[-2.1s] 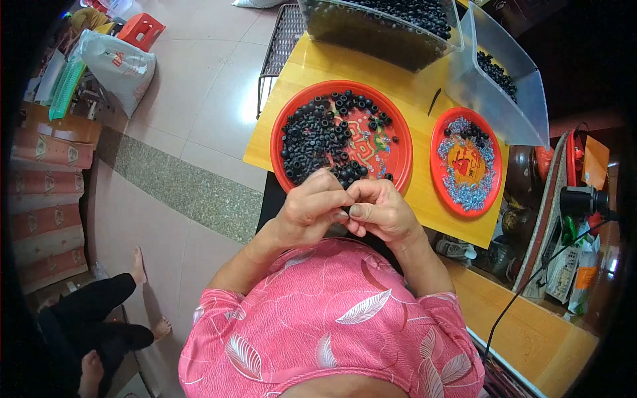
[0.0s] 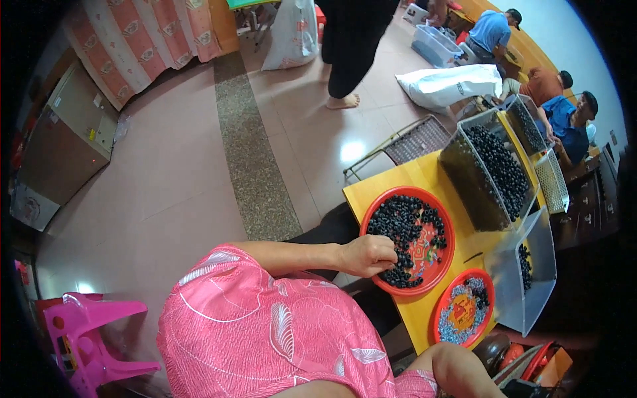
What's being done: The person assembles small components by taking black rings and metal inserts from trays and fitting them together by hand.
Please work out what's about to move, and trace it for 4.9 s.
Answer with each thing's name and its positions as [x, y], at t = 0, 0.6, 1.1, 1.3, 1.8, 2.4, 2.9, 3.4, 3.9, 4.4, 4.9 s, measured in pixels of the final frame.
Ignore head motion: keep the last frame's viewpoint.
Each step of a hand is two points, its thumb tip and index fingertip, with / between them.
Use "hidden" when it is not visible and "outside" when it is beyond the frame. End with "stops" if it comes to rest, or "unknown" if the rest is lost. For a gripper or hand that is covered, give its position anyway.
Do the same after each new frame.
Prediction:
black plastic ring: hidden hidden hidden hidden hidden hidden [406, 242] [399, 244] [394, 246] stops
left hand: [393, 267]/[394, 263] [388, 265]/[388, 262] [392, 235]/[392, 233] [394, 228]/[399, 223] [412, 235]/[420, 235] [411, 230]/[420, 235] [400, 243]/[409, 238] [398, 236]/[404, 238] [390, 241]/[399, 240] stops
right hand: outside outside outside outside [452, 353]/[461, 339] [469, 303]/[473, 301] [473, 307]/[477, 306] [465, 321]/[468, 317] [471, 295]/[474, 292] [470, 304]/[473, 299] [473, 302]/[475, 302]

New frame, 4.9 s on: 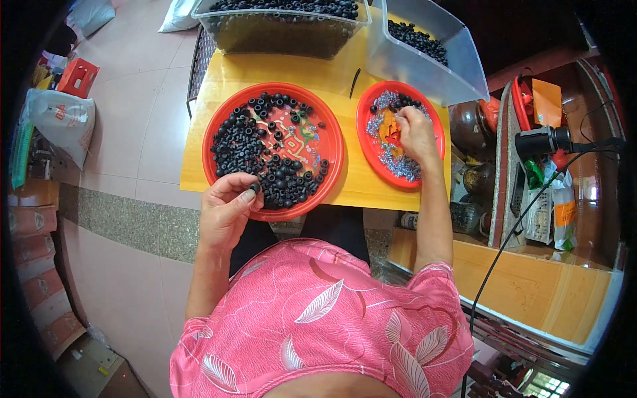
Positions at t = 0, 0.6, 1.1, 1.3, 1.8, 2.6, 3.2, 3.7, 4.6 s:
black plastic ring: [256, 188] [256, 186] hidden hidden hidden hidden hidden hidden [267, 168]
small metal insert: hidden hidden [362, 139] [318, 157] [310, 148] [304, 139] [307, 140] [308, 143] [310, 151]
left hand: [251, 194]/[254, 179] [251, 193]/[255, 179] [272, 178]/[278, 168] [306, 156]/[311, 150] [308, 152]/[310, 148] [303, 143]/[302, 138] [306, 146]/[304, 141] [310, 149]/[306, 147] [264, 167]/[271, 153]
right hand: [400, 119]/[402, 116] [398, 130]/[400, 120] [370, 141]/[370, 138] [330, 158]/[326, 154] [314, 147]/[311, 155] [312, 140]/[302, 143] [313, 140]/[307, 145] [312, 144]/[307, 145] [311, 153]/[303, 144]

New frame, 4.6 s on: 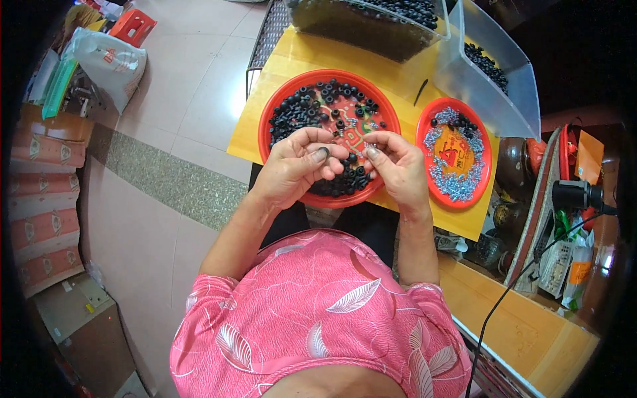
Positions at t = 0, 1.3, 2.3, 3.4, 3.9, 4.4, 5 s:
black plastic ring: [324, 152] [303, 167] [307, 177] [305, 167] [318, 169] [324, 176] [322, 186]
small metal insert: [369, 147] [326, 166] hidden hidden hidden hidden hidden
black plastic ring: hidden hidden hidden hidden [345, 158] [338, 177] [329, 188]
left hand: [323, 151]/[332, 139] [295, 170]/[302, 159] [303, 184]/[306, 170] [302, 172]/[308, 155] [313, 174]/[320, 156] [319, 181]/[324, 165] [323, 191]/[326, 176]
right hand: [370, 149]/[364, 138] [330, 170]/[330, 164] [329, 160]/[328, 151] [325, 138]/[325, 128] [355, 157]/[349, 151] [344, 181]/[346, 171] [334, 190]/[334, 179]

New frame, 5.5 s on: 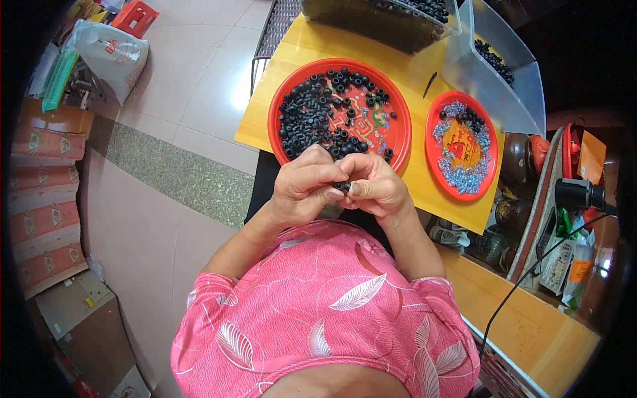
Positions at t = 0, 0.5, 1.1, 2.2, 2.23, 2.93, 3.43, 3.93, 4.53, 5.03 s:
black plastic ring: [339, 186] [362, 152] hidden hidden hidden hidden hidden hidden hidden hidden
black plastic ring: [346, 186] [366, 150] hidden hidden hidden hidden hidden hidden hidden hidden
black plastic ring: hidden hidden hidden [315, 145] [316, 146] [319, 151] [308, 141] [310, 141] [288, 120] [288, 130]
small metal insert: hidden hidden [378, 117] [336, 139] [334, 142] hidden hidden hidden hidden hidden
left hand: [345, 195]/[343, 179] [339, 181]/[337, 155] [334, 106]/[340, 95] [309, 154]/[310, 135] [310, 156]/[311, 137] [319, 158]/[319, 146] [301, 144]/[308, 135] [303, 145]/[309, 134] [279, 121]/[286, 114] [280, 133]/[287, 126]
right hand: [353, 187]/[339, 179] [381, 147]/[372, 138] [384, 120]/[380, 113] [345, 144]/[337, 131] [343, 146]/[334, 133] [328, 179]/[324, 138] [355, 128]/[351, 121] [354, 128]/[351, 123] [360, 130]/[359, 124] [344, 124]/[343, 120]

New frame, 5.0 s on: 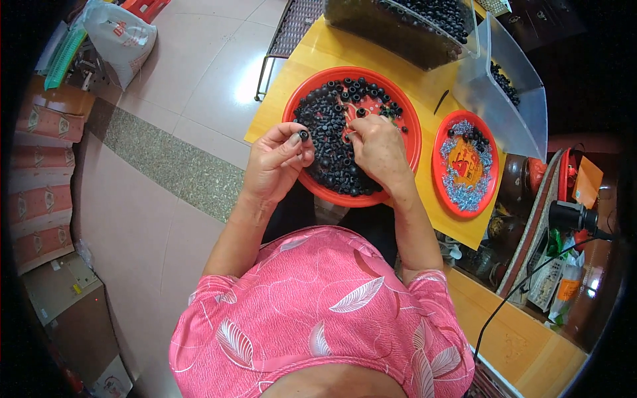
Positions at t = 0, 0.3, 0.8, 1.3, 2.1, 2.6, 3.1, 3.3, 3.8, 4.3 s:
black plastic ring: [304, 135] [306, 137] [321, 146] [338, 161] [340, 171] [345, 178] hidden hidden hidden hidden
black plastic ring: hidden hidden [349, 144] [353, 161] [347, 173] [349, 179] hidden hidden hidden hidden
left hand: [295, 138]/[303, 131] [299, 139]/[305, 131] [315, 149]/[319, 137] [337, 171]/[339, 149] [342, 180]/[345, 166] [345, 186]/[351, 170] [331, 170]/[333, 149] [326, 152]/[326, 138] [328, 150]/[328, 140] [335, 125]/[340, 113]
right hand: [356, 134]/[356, 129] [351, 135]/[351, 131] [354, 144]/[348, 138] [364, 160]/[360, 150] [356, 173]/[346, 160] [355, 177]/[345, 171] [467, 113]/[455, 100] [487, 95]/[478, 87] [377, 124]/[375, 121] [384, 123]/[383, 117]

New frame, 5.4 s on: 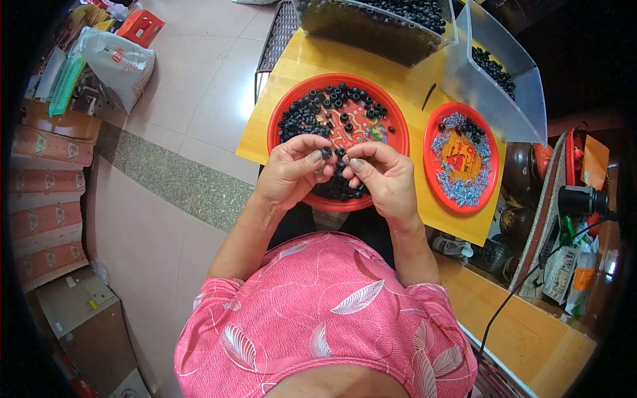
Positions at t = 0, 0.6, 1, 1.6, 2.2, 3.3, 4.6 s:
black plastic ring: [325, 153] [328, 166] [329, 173] [312, 161] [315, 162] [332, 180] [334, 194]
small metal insert: [347, 160] [337, 172] [330, 174] hidden hidden hidden hidden
black plastic ring: hidden hidden hidden hidden [341, 142] [338, 180] [339, 195]
left hand: [318, 155]/[326, 141] [316, 167]/[326, 153] [326, 178]/[336, 165] [302, 163]/[312, 148] [308, 166]/[315, 149] [333, 188]/[335, 172] [343, 205]/[341, 191]
right hand: [353, 161]/[348, 153] [343, 172]/[340, 165] [337, 175]/[335, 167] [338, 131]/[333, 122] [344, 145]/[342, 138] [346, 180]/[347, 175] [346, 193]/[339, 193]

